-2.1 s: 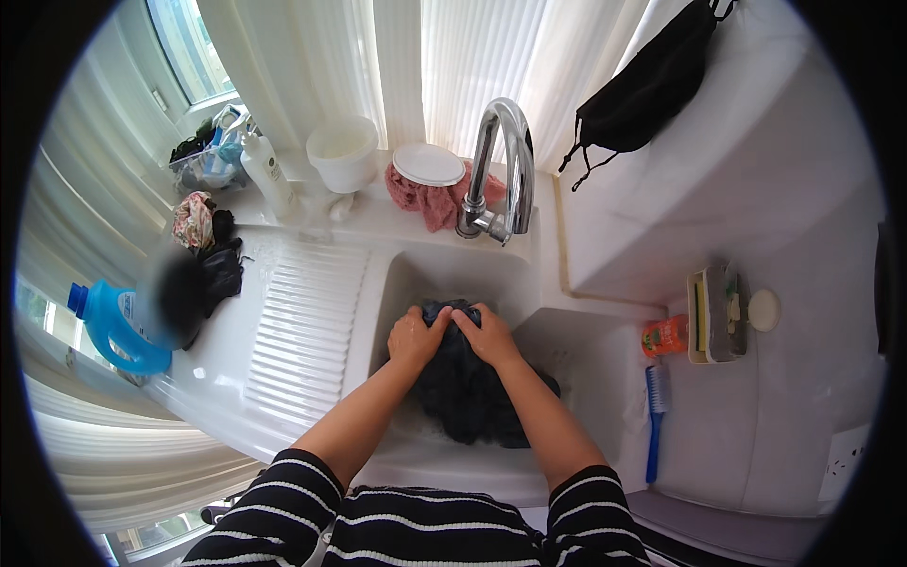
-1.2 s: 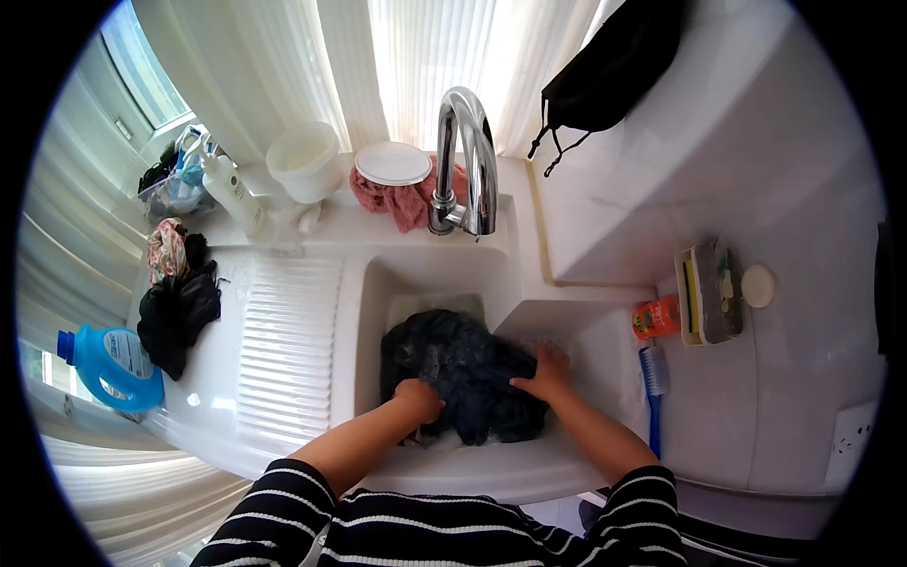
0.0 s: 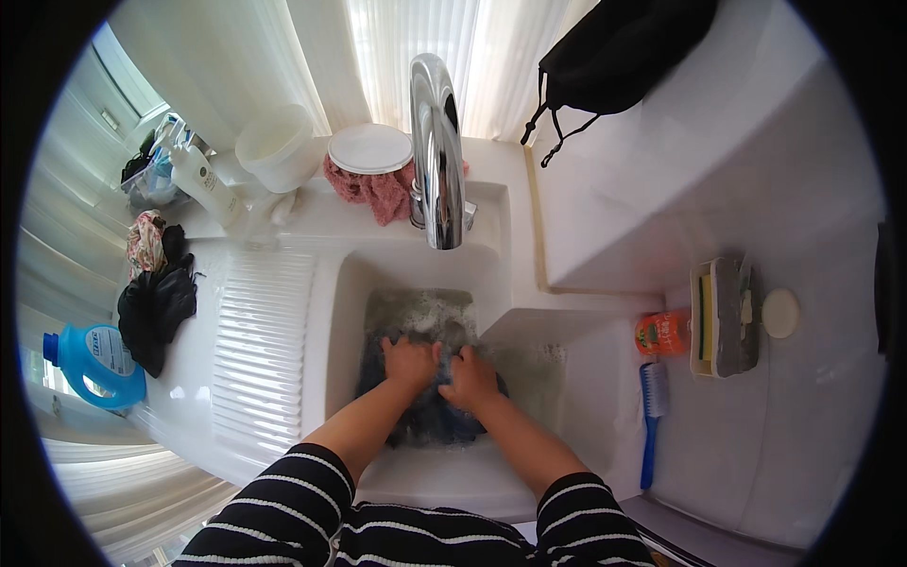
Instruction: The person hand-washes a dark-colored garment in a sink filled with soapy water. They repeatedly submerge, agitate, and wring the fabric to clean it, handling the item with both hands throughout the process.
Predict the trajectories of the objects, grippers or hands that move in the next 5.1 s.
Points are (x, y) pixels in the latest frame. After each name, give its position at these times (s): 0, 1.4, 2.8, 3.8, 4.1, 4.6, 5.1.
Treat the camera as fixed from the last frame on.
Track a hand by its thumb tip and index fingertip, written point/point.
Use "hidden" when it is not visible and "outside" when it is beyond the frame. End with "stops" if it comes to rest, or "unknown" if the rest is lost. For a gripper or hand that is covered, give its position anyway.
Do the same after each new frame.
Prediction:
dark blue denim garment: (431, 400) (462, 393) (447, 401) (450, 401) (444, 389) (437, 368) (438, 350)
left hand: (436, 349)/(420, 355) (464, 370)/(443, 373) (426, 375)/(391, 344) (437, 375)/(429, 353) (419, 380)/(404, 360) (409, 300)/(400, 312) (422, 351)/(406, 327)
right hand: (441, 393)/(456, 369) (502, 342)/(518, 346) (485, 436)/(501, 376) (460, 366)/(474, 343) (421, 388)/(431, 380) (439, 326)/(442, 321) (411, 354)/(417, 343)

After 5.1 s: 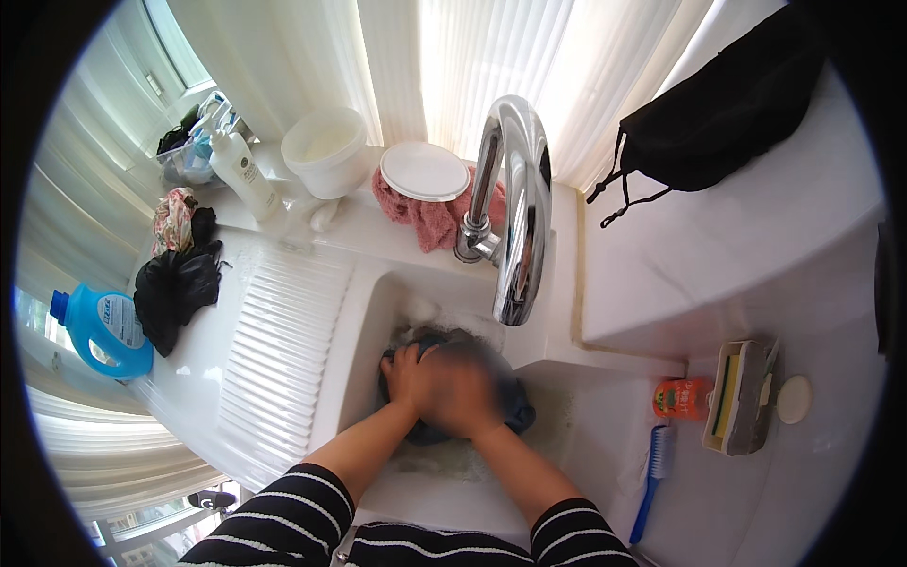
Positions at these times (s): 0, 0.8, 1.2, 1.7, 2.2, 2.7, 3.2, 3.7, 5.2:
dark blue denim garment: (456, 380) (448, 415) (443, 415) (451, 451) (457, 416) (443, 414) (441, 423) (445, 421) (448, 405)
left hand: (439, 377)/(427, 351) (440, 402)/(431, 378) (433, 358)/(425, 361) (431, 423)/(412, 428) (431, 470)/(405, 466) (439, 341)/(447, 358) (433, 383)/(424, 375) (442, 375)/(434, 375) (445, 363)/(436, 356)
right hand: (430, 381)/(437, 371) (430, 432)/(449, 388) (432, 395)/(448, 366) (493, 433)/(502, 409) (545, 401)/(552, 393) (500, 366)/(493, 375) (442, 392)/(447, 381) (466, 390)/(467, 365) (448, 382)/(461, 372)

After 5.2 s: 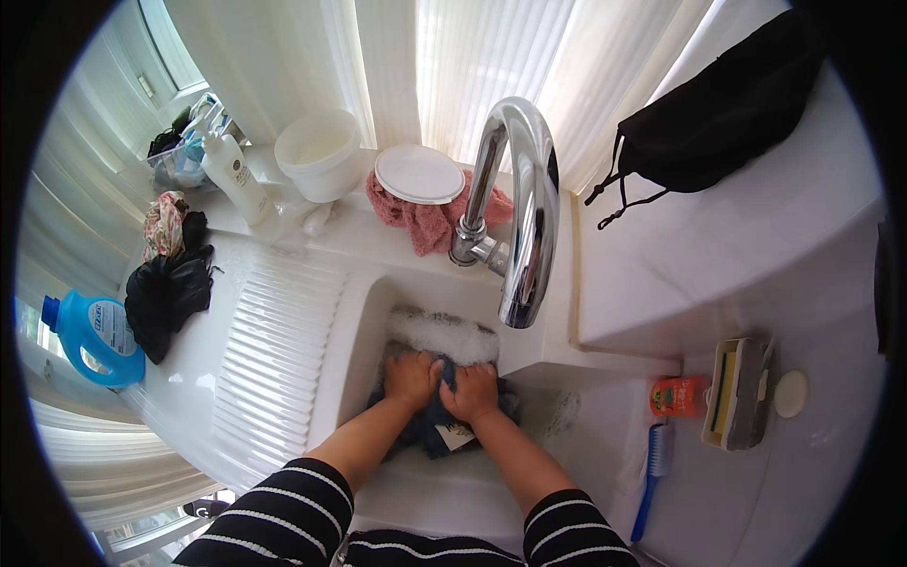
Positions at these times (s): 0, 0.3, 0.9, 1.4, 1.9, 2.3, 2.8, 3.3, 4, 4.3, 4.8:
dark blue denim garment: (442, 408) (438, 408) (439, 408) (427, 409) (440, 421) (442, 416) (431, 405) (432, 416) (461, 410) (445, 405) (463, 437)
left hand: (439, 366)/(429, 360) (433, 350)/(422, 356) (432, 372)/(421, 345) (425, 323)/(403, 315) (436, 387)/(429, 371) (441, 350)/(426, 348) (411, 377)/(384, 360) (427, 361)/(415, 333) (411, 375)/(400, 348) (412, 356)/(386, 337) (461, 420)/(454, 397)
right hand: (442, 385)/(455, 375) (438, 368)/(459, 372) (439, 362)/(449, 334) (430, 349)/(441, 337) (442, 434)/(436, 407) (448, 382)/(456, 364) (442, 380)/(457, 349) (438, 373)/(442, 340) (503, 442)/(516, 440) (444, 340)/(461, 335) (460, 431)/(464, 395)

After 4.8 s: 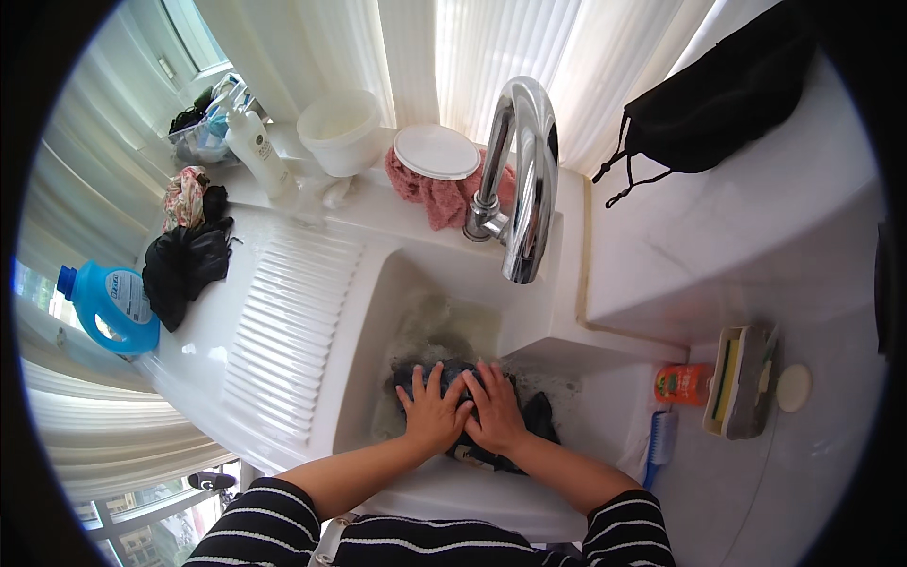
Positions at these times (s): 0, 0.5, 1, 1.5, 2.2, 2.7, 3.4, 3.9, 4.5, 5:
dark blue denim garment: (468, 417) (459, 397) (472, 400) (455, 399) (461, 401) (454, 400) (475, 412) (480, 411) (472, 404) (453, 420)
left hand: (467, 399)/(461, 376) (453, 317)/(445, 321) (451, 385)/(450, 358) (435, 317)/(417, 326) (441, 371)/(422, 350) (431, 307)/(436, 316) (465, 346)/(453, 355) (450, 396)/(437, 365) (462, 370)/(430, 340) (408, 375)/(407, 372)
right hand: (465, 410)/(471, 375) (457, 329)/(463, 329) (453, 392)/(459, 367) (451, 389)/(479, 356) (439, 356)/(447, 327) (460, 318)/(446, 331) (462, 370)/(475, 360) (444, 432)/(456, 390) (467, 377)/(497, 351) (500, 465)/(503, 422)

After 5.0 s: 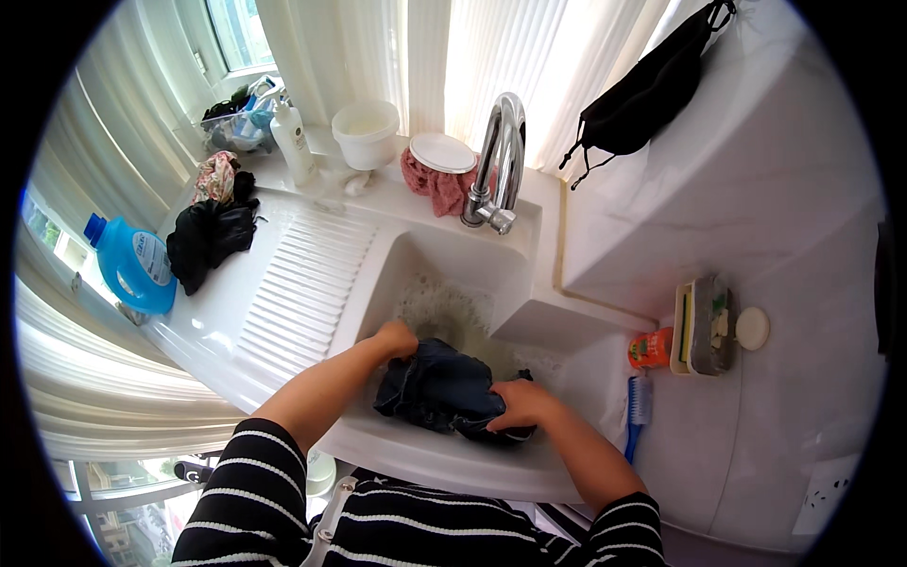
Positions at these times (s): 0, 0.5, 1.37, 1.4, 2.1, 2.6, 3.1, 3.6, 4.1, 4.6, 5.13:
dark blue denim garment: (448, 391) (465, 364) (457, 373) (459, 371) (458, 339) (458, 354) (466, 374) (462, 377) (470, 374) (454, 361) (457, 377)
left hand: (408, 351)/(406, 350) (450, 370)/(439, 346) (423, 339)/(419, 310) (422, 333)/(416, 303) (414, 294)/(419, 290) (443, 329)/(430, 301) (458, 337)/(450, 320) (443, 320)/(433, 329) (438, 347)/(432, 335) (434, 297)/(424, 305) (459, 400)/(440, 380)
right hand: (492, 429)/(494, 392) (472, 376)/(483, 347) (457, 368)/(466, 333) (459, 364)/(470, 329) (465, 298)/(480, 280) (449, 370)/(461, 338) (463, 349)/(477, 327) (444, 321)/(456, 318) (435, 385)/(440, 357) (445, 305)/(450, 296) (486, 386)/(494, 365)

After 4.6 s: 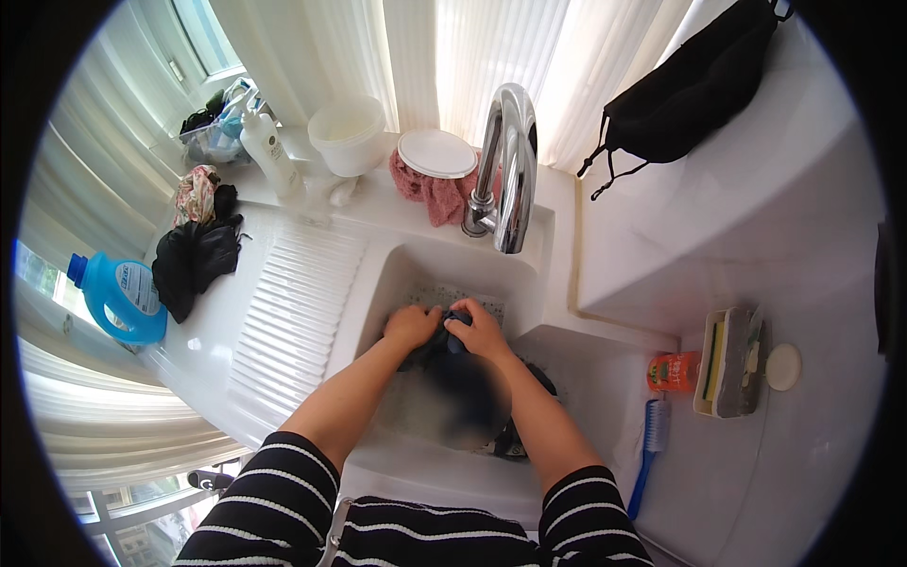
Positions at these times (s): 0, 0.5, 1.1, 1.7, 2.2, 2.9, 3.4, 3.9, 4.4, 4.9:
dark blue denim garment: (459, 380) (462, 398) (441, 376) (440, 398) (437, 390) (440, 391) (441, 393) (434, 383) (436, 395) (444, 390)
left hand: (435, 311)/(425, 318) (464, 424)/(445, 401) (438, 362)/(434, 351) (452, 370)/(436, 359) (442, 305)/(437, 314) (449, 303)/(443, 309) (449, 315)/(439, 318) (445, 391)/(439, 381) (456, 322)/(445, 323) (452, 322)/(443, 324)
right hand: (446, 324)/(453, 311) (494, 406)/(501, 384) (482, 355)/(495, 342) (460, 378)/(481, 354) (457, 323)/(462, 320) (463, 327)/(466, 318) (458, 344)/(462, 331) (447, 406)/(447, 388) (452, 354)/(459, 337) (456, 352)/(463, 337)

